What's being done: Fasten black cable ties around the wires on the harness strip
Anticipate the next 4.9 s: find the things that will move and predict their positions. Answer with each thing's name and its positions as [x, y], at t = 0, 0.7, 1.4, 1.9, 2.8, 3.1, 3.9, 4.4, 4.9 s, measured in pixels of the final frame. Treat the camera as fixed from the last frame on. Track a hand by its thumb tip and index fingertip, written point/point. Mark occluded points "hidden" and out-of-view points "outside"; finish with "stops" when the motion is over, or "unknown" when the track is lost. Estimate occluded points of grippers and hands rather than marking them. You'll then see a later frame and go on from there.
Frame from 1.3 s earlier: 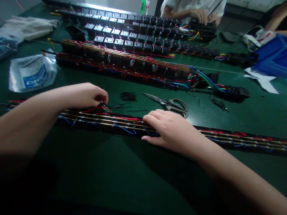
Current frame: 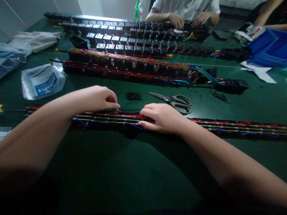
long black wired harness strip: [144, 124] [139, 122] stops
left hand: [120, 108]/[114, 108] [116, 108]/[121, 110] [117, 109]/[122, 107] [116, 110]/[113, 104] [120, 103]/[118, 105] [118, 100]/[117, 105] [112, 131]/[114, 115] [113, 126]/[116, 115] [114, 125]/[116, 120]

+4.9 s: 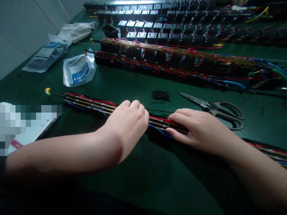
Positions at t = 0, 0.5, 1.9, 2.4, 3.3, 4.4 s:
long black wired harness strip: [163, 126] [163, 126] [162, 129] [162, 128] [177, 130] [194, 137]
black cable tie: [157, 110] [157, 110] [157, 110] [141, 106] [184, 116] [221, 95]
left hand: [134, 126]/[137, 120] [135, 125]/[137, 117] [135, 102]/[135, 101] [128, 101]/[127, 101] [176, 121]/[169, 123] [169, 139]/[168, 122]
right hand: [167, 127]/[169, 126] [167, 128]/[168, 126] [165, 129]/[171, 128] [165, 129]/[171, 128] [176, 123]/[173, 116] [211, 93]/[222, 99]

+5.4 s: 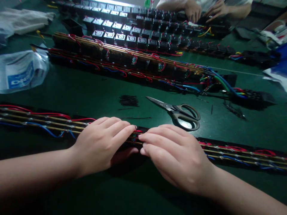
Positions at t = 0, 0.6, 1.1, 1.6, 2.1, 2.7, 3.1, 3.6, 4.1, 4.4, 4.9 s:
long black wired harness strip: [146, 140] [151, 141] [151, 142] [151, 142] [149, 142] [146, 141] stops
black cable tie: [139, 138] [144, 130] [143, 132] [143, 133] [141, 135] [142, 138] [144, 142] [146, 143] [145, 144] [141, 142] [140, 141]
right hand: [143, 148]/[145, 153] [146, 128]/[146, 131] [146, 132]/[145, 132] [145, 131]/[151, 136] [147, 139]/[146, 142] [150, 145]/[152, 153] [149, 146]/[154, 156] [153, 148]/[160, 157] [148, 146]/[150, 153] [144, 142]/[142, 147] [144, 139]/[139, 142]

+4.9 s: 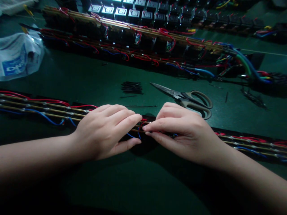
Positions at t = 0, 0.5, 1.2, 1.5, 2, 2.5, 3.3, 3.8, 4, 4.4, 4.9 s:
black cable tie: [145, 131] [144, 131] [144, 120] [145, 123] [148, 123] [149, 124] [152, 125] [151, 125] [151, 125] stops
left hand: [141, 138]/[139, 118] [139, 138]/[140, 119] [138, 137]/[145, 119] [138, 136]/[144, 116] [136, 137]/[146, 119] [136, 137]/[146, 120] [135, 137]/[150, 123] [135, 136]/[149, 123] [135, 136]/[148, 122] [137, 135]/[146, 121] [136, 134]/[145, 121]
right hand: [150, 128]/[144, 132] [150, 129]/[143, 133] [151, 127]/[145, 132] [149, 127]/[146, 133] [149, 127]/[148, 132] [149, 125]/[149, 131] [151, 124]/[150, 129] [152, 123]/[151, 130] [152, 123]/[150, 129] [153, 122]/[150, 125] [155, 119]/[150, 126]

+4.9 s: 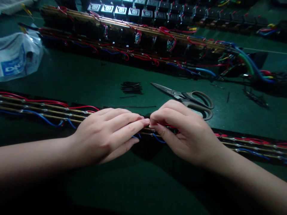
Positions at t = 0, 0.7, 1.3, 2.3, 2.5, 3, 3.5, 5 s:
black cable tie: [149, 124] [150, 124] [150, 123] [146, 110] [145, 109] [148, 118] [152, 114] [152, 116]
right hand: [155, 120]/[150, 127] [159, 119]/[157, 129] [161, 117]/[161, 125] [153, 118]/[150, 120] [152, 119]/[149, 122] [152, 121]/[150, 125] [151, 121]/[148, 123] [150, 122]/[150, 128]

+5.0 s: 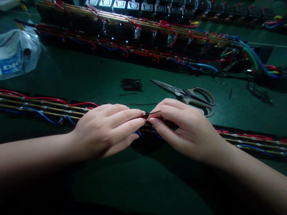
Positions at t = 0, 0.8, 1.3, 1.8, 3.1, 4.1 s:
right hand: [151, 119]/[150, 125] [151, 119]/[150, 125] [151, 120]/[149, 124] [151, 120]/[150, 125] [152, 119]/[150, 124] [150, 115]/[148, 119]

